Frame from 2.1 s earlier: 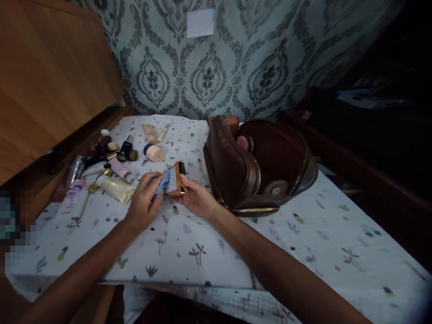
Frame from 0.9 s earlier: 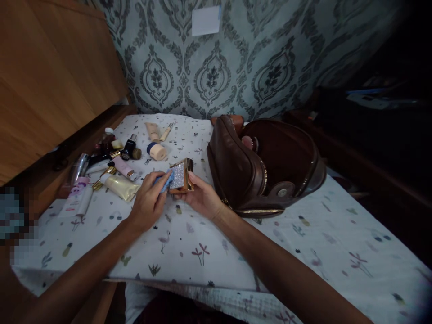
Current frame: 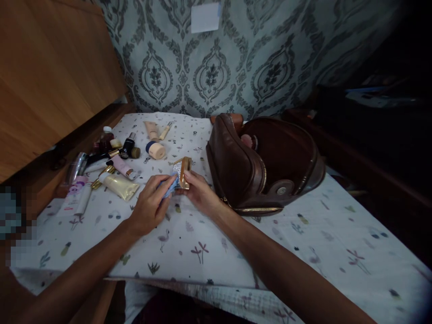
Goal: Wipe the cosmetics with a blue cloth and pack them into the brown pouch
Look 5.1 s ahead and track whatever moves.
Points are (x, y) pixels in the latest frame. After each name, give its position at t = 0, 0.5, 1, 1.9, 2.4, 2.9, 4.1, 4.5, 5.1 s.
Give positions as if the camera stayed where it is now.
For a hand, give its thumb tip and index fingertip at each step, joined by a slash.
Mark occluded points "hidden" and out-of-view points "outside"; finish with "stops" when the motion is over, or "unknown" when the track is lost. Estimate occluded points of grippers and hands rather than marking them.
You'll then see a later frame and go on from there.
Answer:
blue cloth: (171, 185) (174, 188) (174, 188) (162, 198) (172, 209) (217, 180) (227, 163) stops
glittery gold square compact: (182, 175) (185, 170) (187, 171) (173, 170) (190, 178) (249, 152) (281, 132) (264, 147) hidden
left hand: (169, 193)/(180, 174) (169, 198)/(189, 185) (166, 196)/(179, 194) (157, 179)/(161, 168) (186, 185)/(185, 169) (244, 154)/(232, 145) (224, 150)/(240, 152) stops
right hand: (184, 171)/(178, 173) (191, 164)/(183, 168) (196, 162)/(184, 169) (177, 178)/(175, 163) (196, 189)/(198, 156) (262, 146)/(254, 139) (285, 140)/(278, 125) (270, 145)/(265, 141) (263, 156)/(254, 137)

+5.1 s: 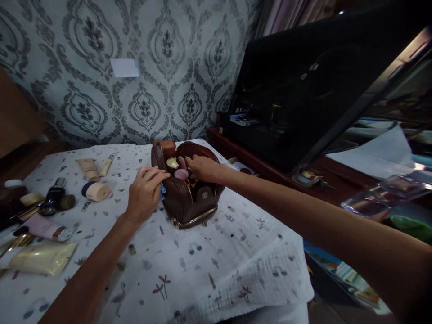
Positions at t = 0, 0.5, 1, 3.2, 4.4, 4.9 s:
left hand: (158, 179)/(171, 176) (159, 179)/(171, 177) (158, 180)/(171, 176) (74, 195)/(73, 183) unknown
right hand: (191, 173)/(183, 160) (194, 171)/(184, 162) (195, 169)/(181, 157) (147, 295)/(110, 320) (130, 262)/(111, 269) (130, 266)/(115, 268)

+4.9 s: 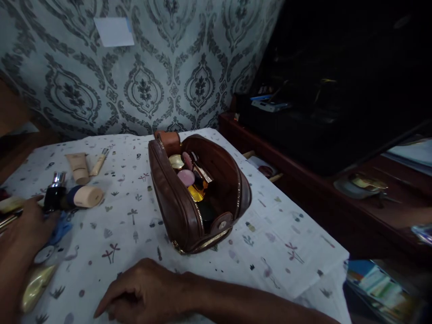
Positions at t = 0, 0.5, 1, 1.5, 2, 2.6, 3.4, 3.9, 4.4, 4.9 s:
blue cloth: hidden (68, 223) (61, 221) (59, 238) (53, 253) (68, 249) (85, 245) (91, 234) (100, 235) (95, 235)
black bottle with silver cap: hidden (57, 195) (38, 188) (58, 207) (66, 249) (84, 254) (73, 260) (73, 260) (81, 263) (74, 265)
right hand: (112, 316)/(92, 317) (114, 303)/(95, 313) (103, 309)/(95, 314) (101, 268)/(106, 254) (121, 222)/(127, 204) (115, 234)/(117, 225) (113, 230)/(118, 224) (115, 232)/(117, 221) (118, 223)/(130, 227) (119, 229)/(119, 223)

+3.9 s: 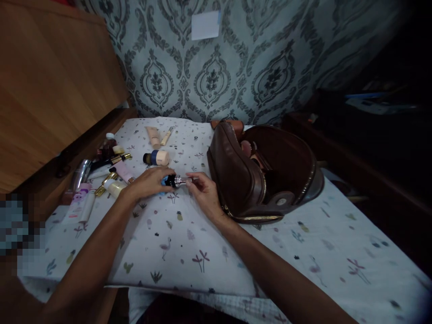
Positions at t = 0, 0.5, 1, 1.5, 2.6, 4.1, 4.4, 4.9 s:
blue cloth: (165, 181) (171, 183) (169, 181) (171, 183) (162, 190) (179, 190) (172, 176) (171, 187)
black bottle with silver cap: (178, 181) (183, 183) (182, 181) (183, 183) (181, 184) (186, 175) (185, 186) (182, 189)
left hand: (174, 188)/(176, 180) (181, 189)/(181, 181) (181, 189)/(180, 181) (182, 190)/(183, 180) (176, 172)/(172, 181) (191, 179)/(181, 179) (179, 168)/(177, 156) (177, 167)/(175, 178)
right hand: (186, 182)/(185, 176) (189, 177)/(192, 185) (189, 181)/(187, 179) (189, 177)/(194, 185) (182, 186)/(183, 182) (187, 178)/(185, 170) (182, 184)/(179, 177) (172, 197)/(175, 185)

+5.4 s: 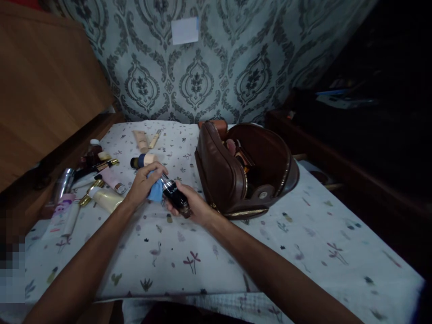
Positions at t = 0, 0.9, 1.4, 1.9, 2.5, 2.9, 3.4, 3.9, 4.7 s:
blue cloth: (156, 191) (160, 187) (156, 189) (156, 190) (199, 167) (220, 176) (220, 185) (221, 189) (224, 194)
black bottle with silver cap: (175, 195) (173, 193) (175, 181) (178, 189) (241, 164) (286, 167) (271, 168) (263, 173) (262, 171)
left hand: (165, 168)/(164, 177) (161, 161)/(166, 171) (168, 168)/(170, 177) (167, 163)/(165, 171) (212, 139)/(214, 146) (236, 152)/(241, 156) (209, 200)/(246, 191) unknown
right hand: (174, 177)/(167, 195) (165, 189)/(171, 186) (171, 185)/(176, 179) (173, 201)/(178, 182) (274, 170)/(274, 155) (331, 160)/(321, 154) (281, 158)/(288, 158) (268, 163)/(271, 162) (268, 163)/(266, 160)

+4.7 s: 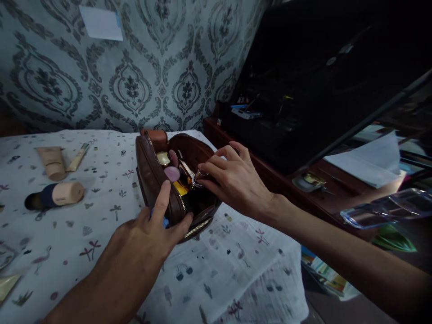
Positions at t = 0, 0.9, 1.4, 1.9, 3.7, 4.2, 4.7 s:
blue cloth: (164, 221) (164, 223) (164, 223) (164, 227) hidden outside outside
right hand: (201, 177)/(199, 174) (199, 174)/(200, 173) (210, 189)/(196, 179) (223, 217)/(209, 213) (91, 288)/(72, 300) stops

